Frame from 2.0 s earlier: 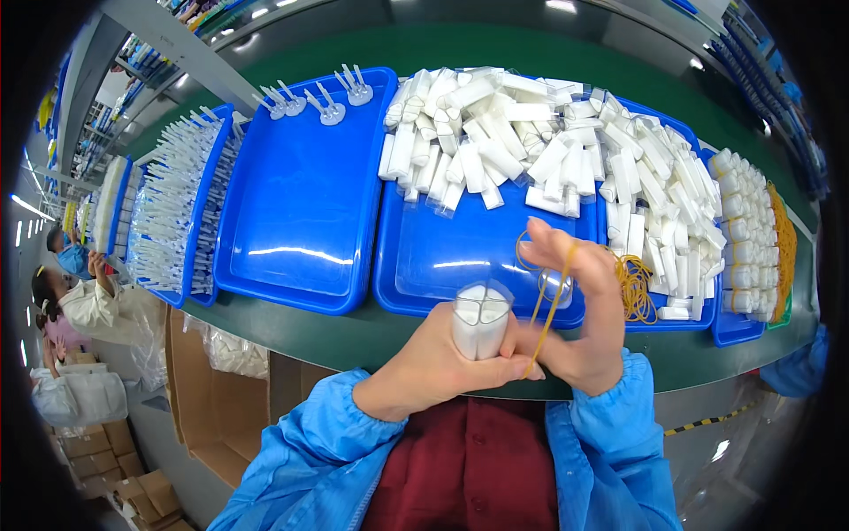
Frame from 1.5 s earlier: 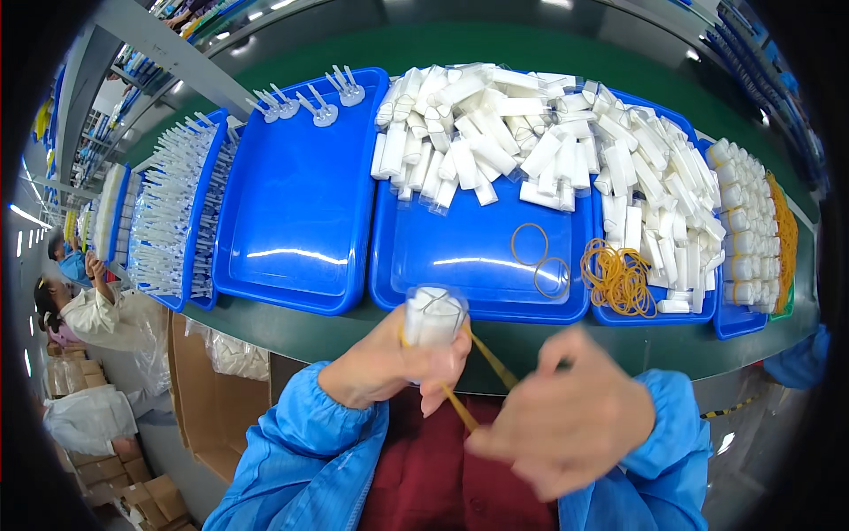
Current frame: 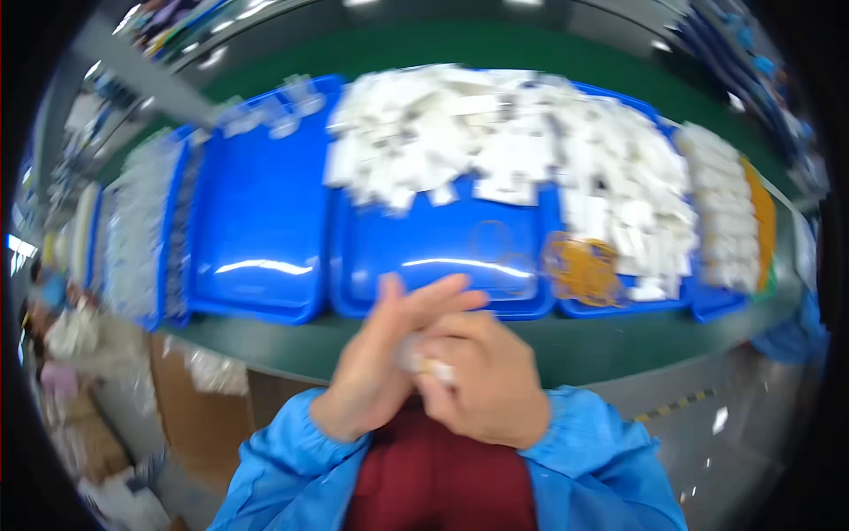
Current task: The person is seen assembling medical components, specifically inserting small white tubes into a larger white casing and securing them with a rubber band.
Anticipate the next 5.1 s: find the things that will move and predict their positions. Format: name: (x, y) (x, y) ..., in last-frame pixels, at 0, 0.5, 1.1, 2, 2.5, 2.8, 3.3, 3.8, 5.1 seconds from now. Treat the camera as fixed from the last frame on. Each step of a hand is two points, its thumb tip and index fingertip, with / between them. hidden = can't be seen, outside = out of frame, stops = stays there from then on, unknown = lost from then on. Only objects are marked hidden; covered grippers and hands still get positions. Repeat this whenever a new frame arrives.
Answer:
bundle of white tubes: (422, 358) (698, 300) (751, 285) stops
yellow rubber band: (432, 366) (693, 301) hidden hidden hidden hidden hidden hidden hidden
clear pronged plastic base: (281, 122) (281, 122) (281, 122) (281, 122) (281, 122) (297, 158) (355, 272) (439, 351) (371, 326)
white sleeved tube: hidden hidden hidden hidden hidden hidden (495, 261) (501, 276) (389, 297)
white sleeved tube: hidden hidden hidden hidden (411, 240) (411, 240) (411, 240) (411, 240) (421, 255)
left hand: (374, 267)/(462, 278) (456, 329)/(450, 281) (439, 316)/(441, 290) (467, 324)/(472, 299) (309, 232)/(313, 216) (293, 132)/(294, 118) (361, 295)/(364, 278) (438, 372)/(437, 353) (380, 344)/(367, 321)
right hand: (424, 378)/(422, 349) (684, 311)/(714, 288) (748, 284)/(764, 277) (616, 263)/(614, 246) (465, 234)/(463, 203) (464, 232)/(452, 200) (496, 266)/(505, 214) (513, 265)/(507, 228) (450, 250)/(438, 237)

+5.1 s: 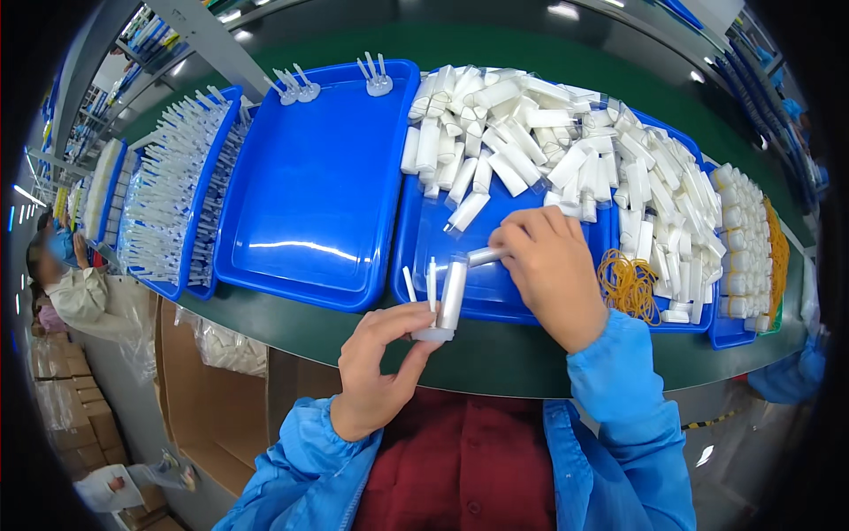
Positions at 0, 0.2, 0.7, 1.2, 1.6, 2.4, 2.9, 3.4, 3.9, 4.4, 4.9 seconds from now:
clear pronged plastic base: (431, 321) (467, 352) (501, 369) (481, 363) (431, 324) (493, 349) (492, 363) (467, 322) (460, 322) (454, 318) (440, 313)
white sleeved tube: (452, 293) (494, 327) (528, 354) (496, 321) (437, 293) (488, 321) (488, 314) (449, 283) (441, 284) (434, 281) (417, 278)
white sleeved tube: (486, 255) (533, 257) (555, 324) (498, 357) (453, 296) (515, 334) (498, 314) hidden hidden hidden hidden
white sleeved tube: (467, 212) (467, 212) (467, 212) (467, 212) (476, 248) (536, 280) (515, 331) (481, 287) (481, 293) (474, 289) (458, 285)
white sleeved tube: hidden hidden hidden hidden hidden hidden hidden hidden (533, 224) (506, 245) (490, 263)
left hand: (433, 339)/(430, 315) (459, 369)/(475, 349) (484, 390)/(510, 374) (473, 371)/(471, 351) (428, 341)/(427, 328) (475, 371)/(509, 363) (484, 362)/(486, 342) (463, 333)/(462, 314) (454, 334)/(460, 315) (446, 330)/(451, 315) (431, 324)/(437, 312)
right hand: (511, 254)/(502, 240) (553, 238)/(543, 251) (548, 271)/(550, 300) (493, 315)/(505, 318) (499, 253)/(490, 233) (541, 276)/(542, 232) (509, 334)/(528, 282) (554, 234)/(569, 182) (555, 233)/(544, 200) (527, 261)/(532, 239) (512, 270)/(511, 252)

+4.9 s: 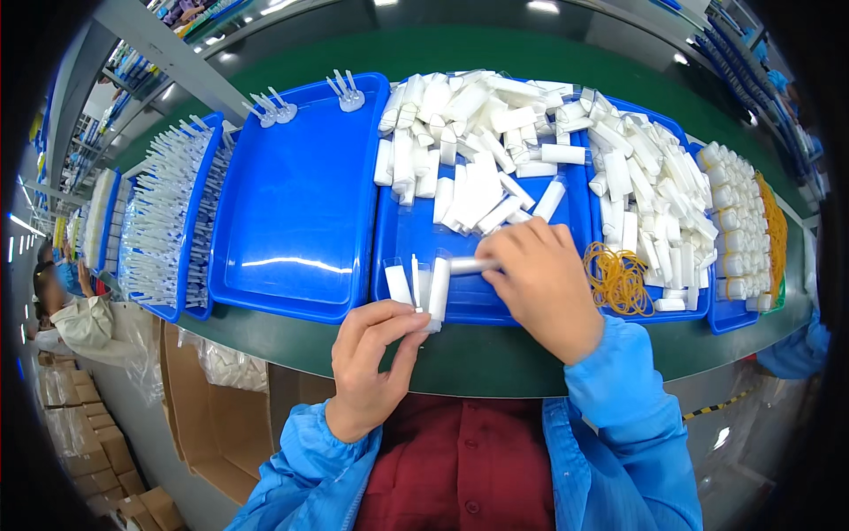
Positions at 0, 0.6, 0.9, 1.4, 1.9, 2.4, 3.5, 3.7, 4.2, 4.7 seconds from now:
clear pronged plastic base: (422, 319) (498, 375) (488, 377) (478, 391) (468, 382) (429, 358) (372, 306) (392, 333) (484, 353) (456, 323)
yellow rubber band: (528, 257) (528, 257) (528, 257) (528, 257) (528, 257) (536, 261) (464, 355) (502, 292) (468, 357) (525, 317)
white sleeved tube: (439, 289) (522, 355) (512, 362) hidden hidden hidden hidden hidden hidden hidden
white sleeved tube: (471, 265) (550, 308) (533, 341) (498, 356) (465, 368) (429, 344) hidden hidden hidden hidden
left hand: (416, 330)/(418, 318) (478, 392)/(504, 385) (474, 391)/(499, 381) (493, 387)/(496, 327) (500, 384)/(508, 368) (481, 356)/(455, 349) (411, 317)/(402, 309) (449, 306)/(420, 287) (499, 360)/(494, 259) (454, 317)/(475, 268)
right hand: (494, 271)/(492, 253) (545, 253)/(544, 283) (520, 299)/(542, 309) (469, 369)/(485, 357) (467, 408)/(456, 340) (541, 240)/(543, 231) (545, 460)/(537, 425) (668, 252)/(610, 192) (474, 380)/(503, 295) (535, 371)/(509, 251)

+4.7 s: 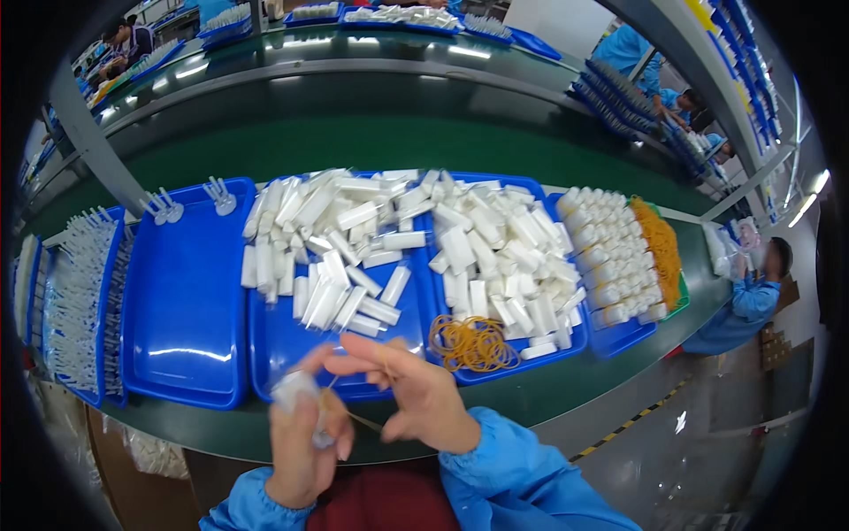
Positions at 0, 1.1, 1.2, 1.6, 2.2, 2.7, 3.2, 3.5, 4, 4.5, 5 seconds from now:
clear pronged plastic base: (302, 405) (343, 404) (370, 403) (670, 333) (649, 315) stops
clear pronged plastic base: (223, 200) (223, 200) (223, 200) (223, 200) (223, 200) (223, 200) (223, 188) (218, 179) (267, 350) (375, 438) (330, 418)
yellow rubber band: (352, 396) hidden hidden (671, 332) hidden hidden hidden hidden hidden hidden hidden
white sleeved tube: hidden hidden hidden hidden hidden hidden (381, 330) (405, 357) (400, 334) (439, 380) (361, 397)
left hand: (305, 399)/(328, 355) (381, 425)/(348, 352) (388, 429)/(358, 348) (338, 385)/(328, 348) (347, 396)/(340, 361) (324, 403)/(319, 368) (237, 220)/(240, 212) (220, 203)/(223, 193) (267, 373)/(254, 353) (385, 455)/(380, 436) (346, 435)/(337, 423)
right hand: (375, 437)/(344, 340) (353, 432)/(345, 392) (374, 424)/(374, 380) (674, 334)/(691, 327) (657, 316)/(666, 306) (417, 292)/(400, 279) (390, 344)/(384, 321) (393, 368)/(400, 345) (403, 340)/(394, 322) (434, 320)/(436, 357) (373, 354)/(372, 352)

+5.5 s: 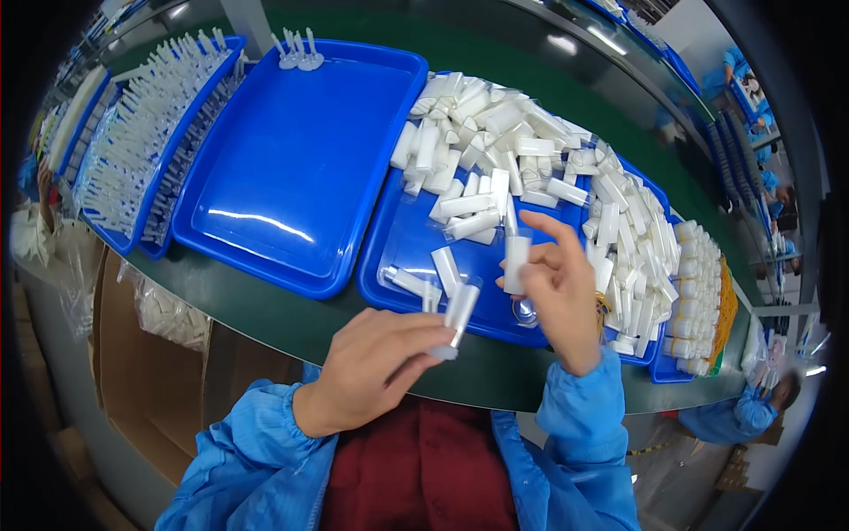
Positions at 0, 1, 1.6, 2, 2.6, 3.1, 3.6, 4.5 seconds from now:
clear pronged plastic base: (439, 341) (453, 347) (407, 309) (480, 362) (471, 370) (473, 367) (470, 368) (436, 338)
white sleeved tube: (460, 312) (464, 307) (403, 274) (467, 327) (458, 335) (460, 331) (478, 316) (425, 302)
white sleeved tube: (516, 264) (498, 329) (432, 274) (499, 344) (491, 354) (493, 350) hidden hidden
white sleeved tube: (447, 269) (447, 269) (484, 260) (538, 306) (527, 318) (531, 318) (499, 356) (457, 313)
white sleeved tube: hidden (473, 249) (473, 249) (473, 249) (473, 249) (473, 249) (473, 249) (521, 258)
left hand: (432, 356)/(446, 334) (449, 360)/(445, 332) (403, 326)/(414, 316) (452, 389)/(481, 382) (445, 394)/(474, 387) (448, 393)/(479, 384) (459, 371)/(478, 348) (416, 361)/(444, 353)
right hand: (523, 268)/(524, 221) (498, 327)/(515, 285) (526, 259)/(514, 261) (557, 248)/(535, 285) (537, 257)/(522, 297) (541, 259)/(523, 296) (534, 299)/(506, 313) (524, 252)/(529, 221)

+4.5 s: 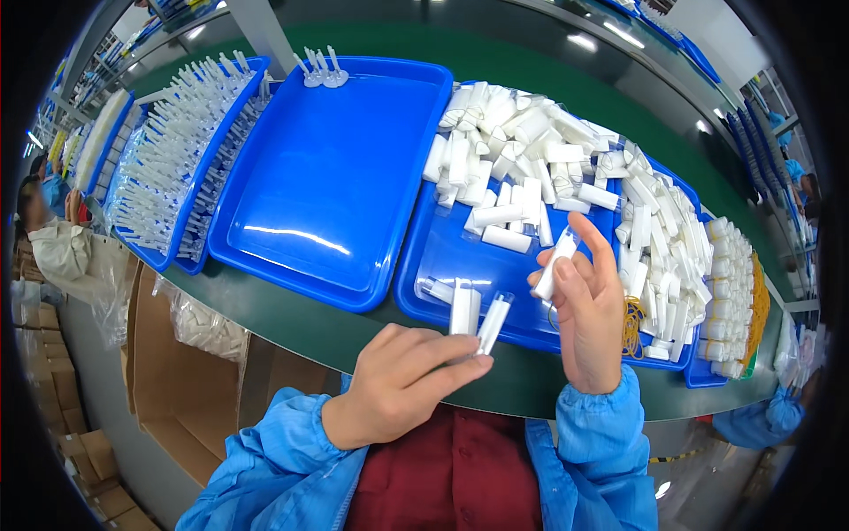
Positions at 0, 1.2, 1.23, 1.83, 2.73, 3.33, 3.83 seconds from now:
clear pronged plastic base: (474, 348) (452, 375) (450, 377) (465, 365) (490, 350) (532, 389) (543, 335)
yellow rubber band: hidden (570, 312) (570, 312) (558, 311) (581, 300) (602, 289) (600, 322)
white sleeved tube: (556, 265) (456, 367) (453, 370) (471, 353) hidden hidden hidden
left hand: (454, 370)/(481, 362) (490, 398)/(498, 362) (492, 394)/(499, 364) (508, 389)/(495, 364) (520, 379)/(514, 359) (562, 415)/(568, 376) (570, 370)/(573, 312)
right hand: (559, 260)/(562, 228) (451, 405)/(475, 337) (449, 410)/(472, 339) (564, 309)/(566, 296) (501, 394)/(535, 295) (612, 274)/(623, 218) (555, 378)/(569, 342)

